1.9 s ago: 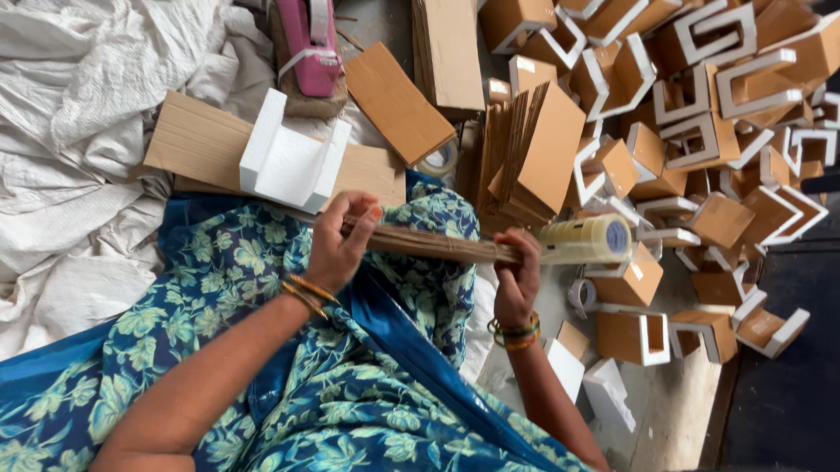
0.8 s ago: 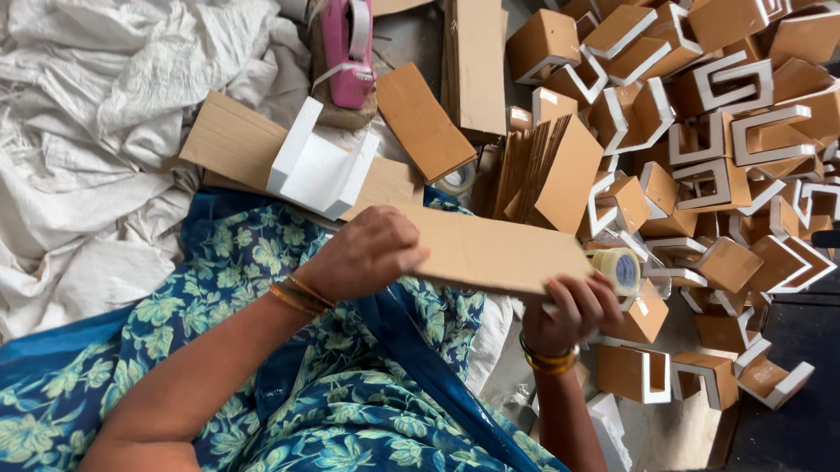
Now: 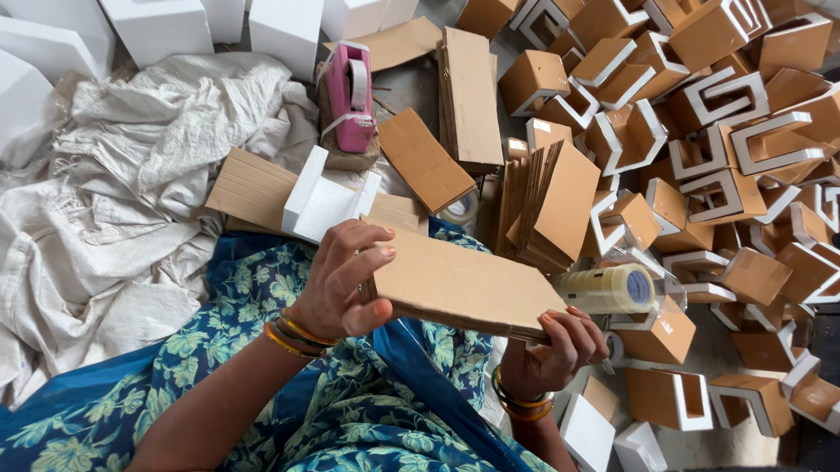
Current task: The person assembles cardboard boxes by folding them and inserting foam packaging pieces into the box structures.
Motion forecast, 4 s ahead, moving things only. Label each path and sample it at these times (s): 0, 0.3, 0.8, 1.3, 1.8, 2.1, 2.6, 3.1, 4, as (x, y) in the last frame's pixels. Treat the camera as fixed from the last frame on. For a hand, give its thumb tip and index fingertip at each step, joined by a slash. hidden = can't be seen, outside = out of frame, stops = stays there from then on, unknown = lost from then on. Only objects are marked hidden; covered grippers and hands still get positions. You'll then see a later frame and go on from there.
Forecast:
bundle of orange-brown cardboard sheets: (462, 285) (466, 270) (468, 275) (461, 262) (562, 276) (626, 303) (654, 312) (664, 312) (665, 320)
left hand: (398, 300)/(389, 271) (406, 296)/(402, 318) (398, 296)/(397, 315) (402, 288)/(393, 290) (423, 312)/(409, 324) (463, 380)/(459, 377) (467, 386)/(453, 380) (461, 383)/(485, 377) (504, 406)/(518, 401)
right hand: (511, 312)/(544, 321) (501, 316)/(520, 299) (483, 339)/(485, 299) (462, 347)/(476, 292) (559, 309)/(617, 295) (591, 331)/(684, 326) (692, 360)/(683, 323) (652, 352)/(713, 341) (649, 334)/(698, 325)

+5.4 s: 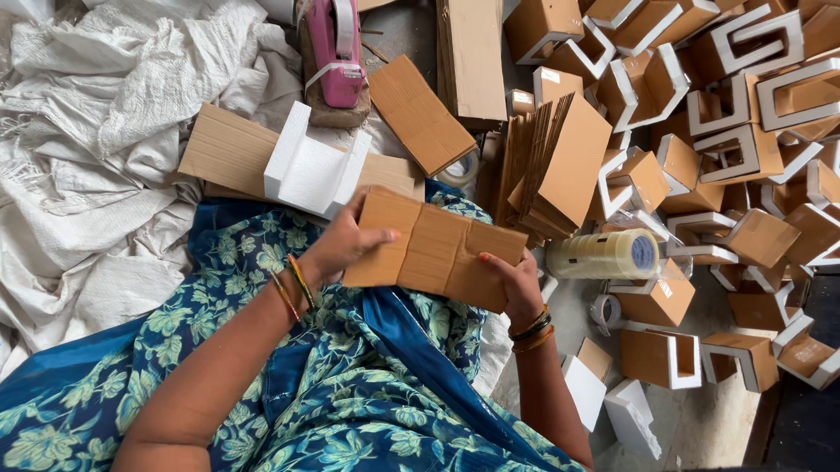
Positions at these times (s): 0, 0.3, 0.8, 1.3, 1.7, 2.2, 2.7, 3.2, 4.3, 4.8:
bundle of orange-brown cardboard sheets: (436, 249) (454, 245) (475, 127) (429, 108) (424, 118) stops
bundle of orange-brown cardboard sheets: (572, 161) (572, 161) (572, 161) (572, 161) (572, 161) (592, 150) (612, 129) outside (434, 251) (446, 256)
left hand: (396, 229)/(389, 195) (427, 269)/(430, 216) (300, 143)/(274, 101) (288, 129)/(267, 95) (301, 131)/(280, 98) (316, 144)/(296, 106) (342, 175)/(339, 148) (629, 446)/(651, 375) (387, 237)/(383, 203) (387, 218)/(388, 219)
right hand: (484, 255)/(489, 239) (459, 245)/(476, 227) (511, 157)/(519, 151) (450, 131)/(456, 134) (558, 157)/(614, 147) (555, 188)/(615, 162) (576, 192)/(628, 158) (600, 105)/(670, 14) (483, 305)/(500, 245) (510, 286)/(525, 251)

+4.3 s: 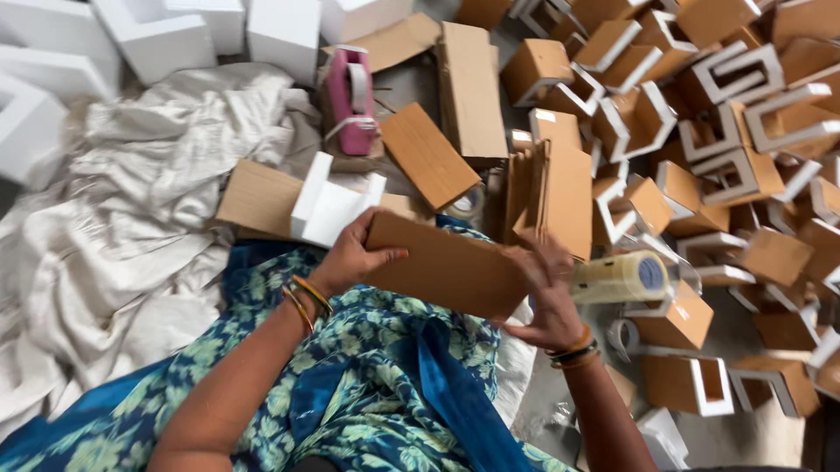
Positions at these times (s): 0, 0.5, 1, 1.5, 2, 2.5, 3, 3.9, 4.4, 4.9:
bundle of orange-brown cardboard sheets: (446, 266) (463, 270) (469, 276) (451, 283) (443, 284) (456, 284) (453, 285) (426, 273) (518, 263) (534, 305)
left hand: (404, 254)/(399, 225) (404, 240)/(405, 241) (416, 282)/(404, 253) (414, 290)/(398, 248) (399, 266)/(352, 207) (374, 253)/(342, 218) (405, 287)/(377, 233) (409, 283)/(347, 243) (432, 276)/(437, 259) (459, 339)/(451, 328)
right hand: (492, 315)/(504, 258) (521, 301)/(533, 266) (518, 305)/(536, 280) (506, 322)/(513, 314) (482, 367)/(490, 354) (470, 387)/(479, 395) (488, 375)/(495, 373) (442, 378)/(453, 366) (548, 293)/(595, 269) (601, 314)/(637, 301)

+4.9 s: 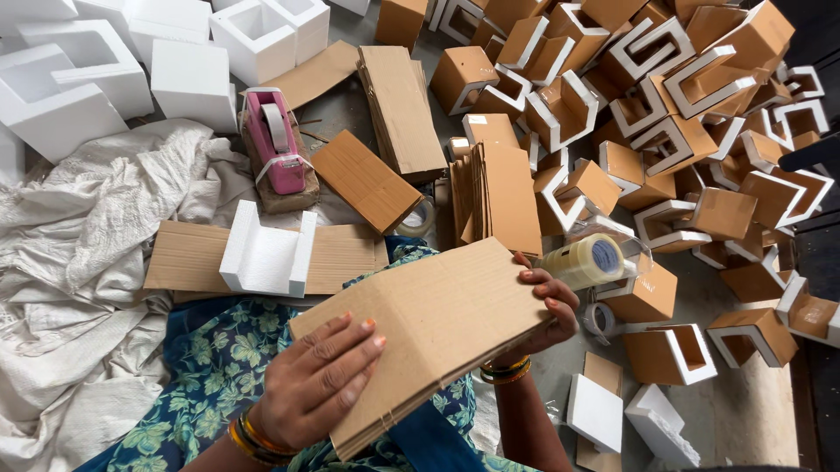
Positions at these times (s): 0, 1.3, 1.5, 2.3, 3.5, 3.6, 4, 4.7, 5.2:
bundle of orange-brown cardboard sheets: (427, 334) (339, 277) (319, 273) (359, 189) (360, 156) (346, 162) (340, 165) (324, 162) (324, 162)
white U-shaped foam piece: (268, 254) (268, 254) (268, 254) (268, 254) (268, 254) (268, 254) (268, 254) (268, 254) (269, 226)
left hand: (370, 383)/(365, 372) (310, 276)/(298, 261) (298, 266)/(284, 252) (190, 223)/(179, 199) (146, 230)/(157, 229) (153, 232)/(163, 230) (170, 246)/(172, 244) (163, 267)/(142, 252) (208, 233)/(212, 231)
right hand: (515, 319)/(545, 298) (418, 279)/(421, 261) (398, 284)/(410, 272) (430, 216)/(434, 203) (398, 196)/(392, 196) (388, 194)/(382, 194) (378, 200)/(378, 201) (368, 241)/(370, 232) (355, 228)/(348, 218)

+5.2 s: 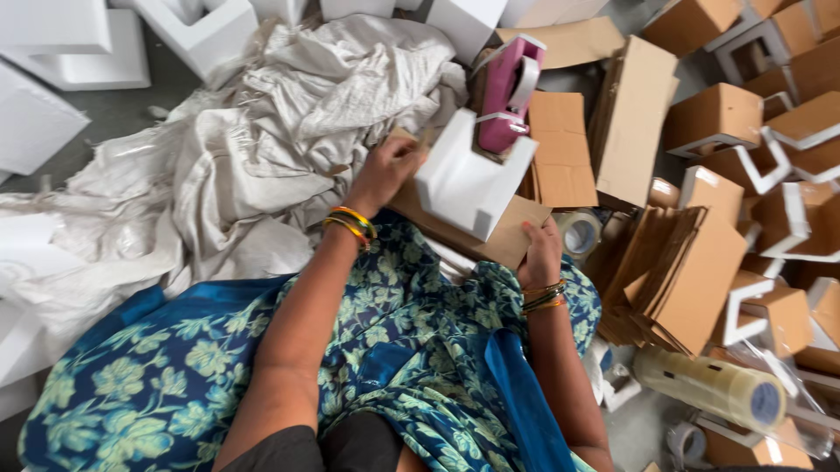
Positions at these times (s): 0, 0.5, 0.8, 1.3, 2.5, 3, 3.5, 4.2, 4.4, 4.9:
white U-shaped foam piece: (472, 178) (454, 195) (458, 201) (448, 197) (444, 192) (452, 184) (460, 199) (463, 199) (461, 199) (438, 211)
long tan cardboard strip: (462, 203) (454, 197) (444, 198) (425, 196) (452, 239) (434, 236) (441, 247) (459, 239) (454, 242) (440, 258)
stack of long tan cardboard strips: (459, 214) (456, 205) (436, 198) stops
single creased orange-brown cardboard sheet: hidden hidden hidden hidden hidden hidden hidden (546, 152) (547, 152) (480, 194)
left hand: (425, 156)/(419, 151) (420, 163)/(398, 154) (388, 165)/(385, 118) (412, 156)/(411, 144) (434, 184)/(430, 158) (447, 165)/(438, 121) (455, 161)/(454, 149) (456, 186)/(448, 161) (457, 185)/(450, 159) (452, 177)/(450, 141)
right hand: (530, 220)/(529, 206) (523, 234)/(551, 209) (480, 226)/(499, 177) (463, 250)/(459, 228) (452, 249)/(458, 210) (479, 166)/(486, 138) (479, 188)/(483, 161) (521, 172)/(581, 147) (521, 194)/(578, 157) (466, 247)/(496, 197)

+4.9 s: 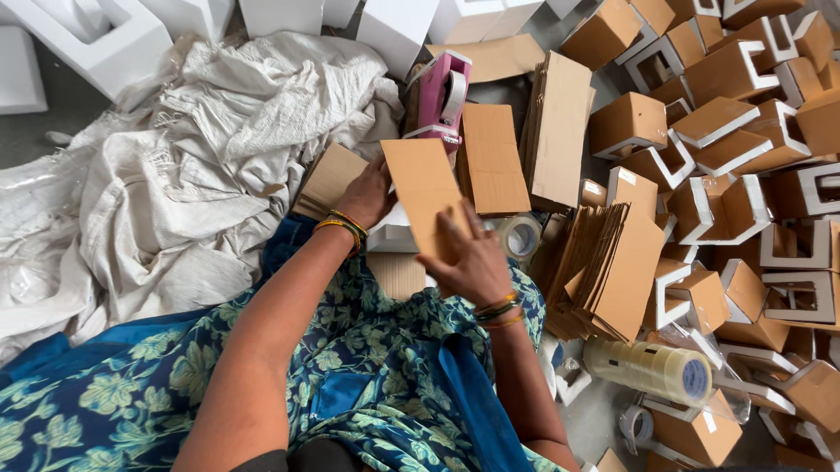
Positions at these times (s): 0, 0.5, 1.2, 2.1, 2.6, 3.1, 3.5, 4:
white U-shaped foam piece: (391, 223) (384, 227) (404, 219) (411, 213) (409, 206) (411, 218) stops
single creased orange-brown cardboard sheet: (430, 203) (426, 220) (417, 206) (408, 210) (409, 206) (410, 216) (411, 214) (405, 219)
left hand: (402, 188)/(397, 154) (411, 190)/(393, 157) (404, 196)/(386, 176) (391, 196)/(385, 175) (400, 227)/(371, 149) (401, 240)/(376, 155) (395, 234)/(377, 154) (399, 223)/(379, 172)
right hand: (422, 256)/(446, 206) (412, 266)/(436, 231) (412, 236)/(410, 221) (407, 222)/(405, 228) (420, 217)/(409, 219) (445, 225)/(422, 233) (445, 227)/(419, 234) (446, 232)/(435, 213)

